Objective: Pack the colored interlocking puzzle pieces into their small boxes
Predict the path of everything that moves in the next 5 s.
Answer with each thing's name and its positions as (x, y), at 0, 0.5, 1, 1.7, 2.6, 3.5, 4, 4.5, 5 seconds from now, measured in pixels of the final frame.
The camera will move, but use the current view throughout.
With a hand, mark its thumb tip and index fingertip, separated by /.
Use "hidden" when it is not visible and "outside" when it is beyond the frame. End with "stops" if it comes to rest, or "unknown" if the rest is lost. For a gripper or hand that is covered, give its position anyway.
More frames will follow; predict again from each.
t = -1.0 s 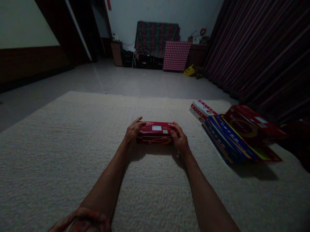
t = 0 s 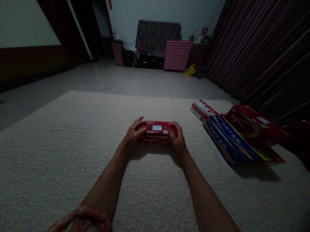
small red cardboard box: (157, 131) (156, 131) (156, 132) (151, 146) (151, 150) (152, 148) (152, 149) (152, 150) (153, 147)
left hand: (146, 129)/(146, 123) (143, 127)/(145, 121) (142, 128)/(145, 122) (137, 142)/(141, 135) (140, 156)/(140, 134) (141, 155)/(138, 131) (139, 156)/(138, 131) (139, 155)/(140, 134) (142, 151)/(144, 133)
right hand: (170, 131)/(170, 124) (168, 132)/(170, 122) (172, 132)/(170, 124) (171, 144)/(169, 136) (166, 153)/(171, 136) (166, 151)/(171, 136) (166, 155)/(171, 138) unknown

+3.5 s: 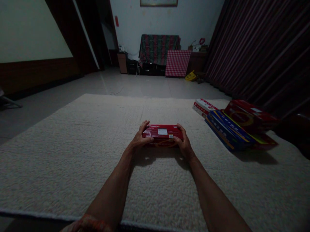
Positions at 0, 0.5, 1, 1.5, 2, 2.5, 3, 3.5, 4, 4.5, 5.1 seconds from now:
left hand: (154, 139)/(149, 122) (152, 140)/(149, 122) (152, 138)/(151, 124) (153, 137)/(154, 124) (154, 136)/(158, 125) (155, 136)/(158, 123) (155, 134)/(159, 122) (156, 131)/(157, 124) (156, 131)/(155, 114) (154, 126)/(155, 117) (157, 127)/(145, 111)

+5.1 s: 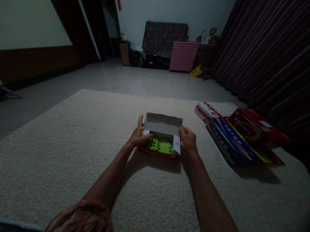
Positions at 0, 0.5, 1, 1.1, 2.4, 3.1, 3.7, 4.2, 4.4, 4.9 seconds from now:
small red cardboard box: (161, 140) (162, 140) (163, 128) (162, 126) (151, 126) (141, 131) (140, 124) (163, 119) (166, 123) (176, 129)
bunch of green puzzle pieces: (160, 146) (159, 147) (158, 134) (158, 130) hidden hidden hidden (145, 131) stops
white paper liner: hidden hidden hidden hidden hidden hidden hidden hidden (161, 138) (178, 137)
left hand: (152, 135)/(141, 115) (149, 128)/(150, 121) (147, 119)/(145, 109) (145, 118)/(144, 110) (135, 122)/(135, 116) (126, 125)/(124, 118) unknown
right hand: (180, 127)/(177, 129) (173, 133)/(174, 143) (174, 123)/(174, 127) (172, 122)/(173, 123) (153, 135)/(148, 131) (151, 131)/(155, 123) (143, 133)/(144, 126) (183, 119)/(181, 120) (183, 123)/(180, 126) unknown

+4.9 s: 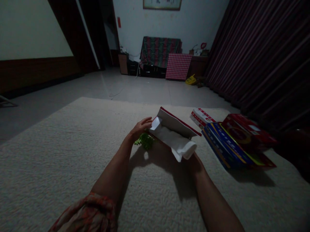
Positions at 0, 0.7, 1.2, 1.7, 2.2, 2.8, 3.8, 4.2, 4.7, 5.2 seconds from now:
small red cardboard box: (172, 134) (177, 138) (178, 138) (176, 140) (177, 141) (178, 141) (176, 143) (178, 142) (178, 142) (177, 146)
white paper liner: (175, 142) (179, 145) (170, 143) (168, 144) (168, 146) (183, 149) (175, 148) (177, 148) (176, 147) hidden
left hand: (152, 124)/(152, 118) (161, 134)/(162, 128) (159, 136)/(159, 125) (158, 138)/(162, 130) (161, 139)/(163, 132) (173, 144)/(179, 142) (163, 136)/(159, 128) (165, 138)/(164, 129) (165, 138)/(162, 124) (159, 134)/(164, 132)

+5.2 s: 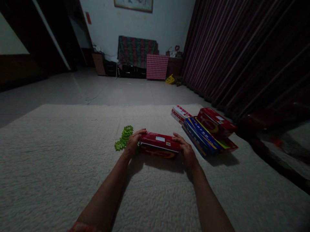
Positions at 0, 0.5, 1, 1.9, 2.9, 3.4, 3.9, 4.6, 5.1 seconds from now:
small red cardboard box: (159, 144) (159, 145) (160, 144) (159, 144) (170, 147) hidden hidden hidden (176, 142)
small red cardboard box: (216, 122) (216, 122) (216, 122) (216, 122) (216, 122) (213, 120) (211, 121) (161, 137) (146, 152)
left hand: (141, 135)/(146, 132) (141, 133)/(146, 132) (147, 138)/(149, 134) (145, 137)/(148, 134) (157, 137)/(153, 131) unknown
right hand: (178, 143)/(172, 140) (172, 147)/(171, 140) (171, 149)/(171, 141) (171, 158)/(167, 142) (179, 159)/(179, 143) (207, 132)/(217, 122) (216, 129)/(225, 122) (177, 152)/(180, 139) (160, 163)/(158, 150)

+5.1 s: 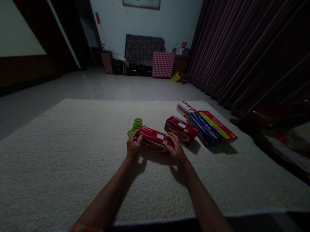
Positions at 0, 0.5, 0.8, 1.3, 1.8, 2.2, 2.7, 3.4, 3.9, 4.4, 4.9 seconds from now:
small red cardboard box: (155, 139) (157, 142) (156, 145) (153, 147) (153, 146) (155, 147) (155, 147) (154, 148) (154, 149) (155, 150) (155, 147)
left hand: (141, 135)/(140, 130) (146, 140)/(144, 132) (146, 145)/(145, 136) (147, 148)/(145, 136) (147, 150)/(147, 137) (147, 149)/(148, 137) (146, 148)/(147, 137) (146, 147)/(148, 138) (148, 144)/(150, 139) (147, 148)/(149, 136) (144, 135)/(143, 136)
right hand: (168, 146)/(165, 136) (170, 147)/(164, 137) (169, 150)/(162, 139) (164, 149)/(159, 140) (164, 148)/(160, 141) (170, 149)/(165, 139) (170, 147)/(165, 139) (170, 148)/(166, 139) (170, 145)/(165, 139) (172, 140)/(169, 139) (173, 138)/(169, 140)

